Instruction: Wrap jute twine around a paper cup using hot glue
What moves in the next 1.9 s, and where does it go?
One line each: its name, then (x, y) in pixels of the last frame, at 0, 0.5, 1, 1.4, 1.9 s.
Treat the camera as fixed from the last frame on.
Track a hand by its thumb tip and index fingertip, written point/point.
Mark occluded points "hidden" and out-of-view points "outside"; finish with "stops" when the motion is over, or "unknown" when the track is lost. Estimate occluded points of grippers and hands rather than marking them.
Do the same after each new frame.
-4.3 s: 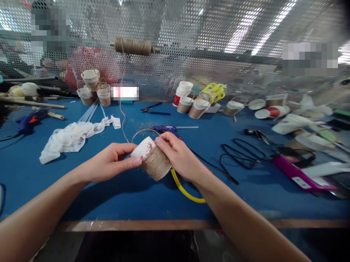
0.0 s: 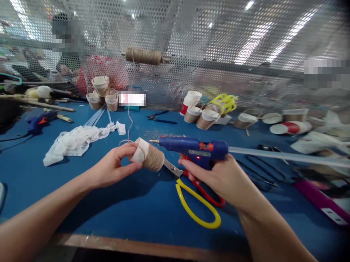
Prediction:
blue hot glue gun: (197, 151) (195, 158) (194, 165) stops
left hand: (142, 163)/(144, 165) (142, 161)/(146, 160) (143, 162)/(149, 158) stops

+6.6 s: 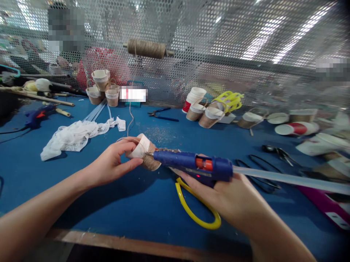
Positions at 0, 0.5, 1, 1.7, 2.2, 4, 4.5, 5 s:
blue hot glue gun: (197, 164) hidden hidden (205, 155) (197, 163) (207, 154) (196, 136) (175, 133)

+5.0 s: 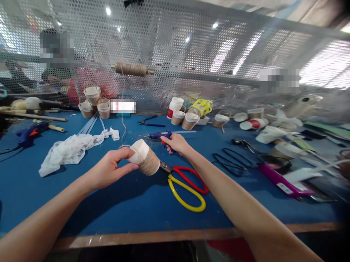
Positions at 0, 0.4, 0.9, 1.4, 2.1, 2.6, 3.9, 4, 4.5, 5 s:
twine-wrapped paper cup: (145, 158) (146, 165) (147, 167) (147, 167) (147, 167) (147, 164) (142, 162) stops
jute twine strand: (122, 141) (123, 149) (133, 140) (137, 146) (139, 144) (138, 142) (128, 144) (129, 142) stops
left hand: (137, 164)/(137, 166) (139, 170)/(139, 172) (138, 169)/(138, 171) (139, 169)/(138, 171) (137, 170)/(137, 171) (135, 168)/(136, 170) (142, 167)/(141, 164) (142, 167)/(140, 164) (141, 168)/(140, 166) (143, 171)/(141, 166)
right hand: (161, 139)/(162, 139) (138, 140)/(138, 151) (147, 145)/(148, 148) (156, 145)/(156, 142) (159, 149)/(155, 147) (156, 151)/(148, 148) (137, 182)/(139, 148) (137, 182)/(140, 147) (138, 179)/(143, 147) (140, 176)/(141, 149)

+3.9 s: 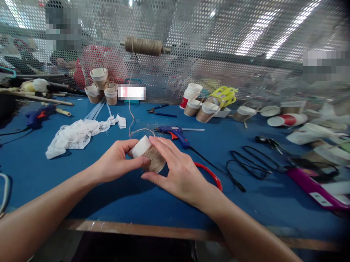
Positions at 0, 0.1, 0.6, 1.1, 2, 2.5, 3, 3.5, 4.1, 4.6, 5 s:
twine-wrapped paper cup: (149, 154) (151, 154) (151, 153) (151, 154) (149, 156) (149, 156) (157, 166) (158, 169) (160, 163) (157, 156) (153, 149)
blue hot glue gun: (175, 134) (175, 134) (175, 134) (175, 134) (175, 134) (175, 134) (175, 134) hidden hidden (175, 132) (190, 134)
jute twine strand: (135, 132) (136, 131) (137, 131) (137, 130) (135, 131) (134, 129) (136, 143) (136, 141) (128, 133) stops
left hand: (149, 159)/(148, 156) (150, 159)/(148, 156) (148, 160)/(147, 157) (150, 164)/(148, 158) (148, 158)/(146, 160) (146, 159)/(148, 159) (152, 168)/(151, 171) (152, 170)/(153, 172) (154, 166)/(156, 167) (150, 161)/(151, 163) (145, 154)/(145, 157)
right hand: (143, 175)/(147, 138) (143, 174)/(149, 138) (145, 172)/(152, 138) (146, 168)/(150, 139) (146, 169)/(148, 143) (143, 172)/(147, 138) (148, 138)/(142, 147) (144, 147)/(149, 150) (135, 126)/(137, 132) (175, 138)/(176, 138) (186, 151)/(185, 146)

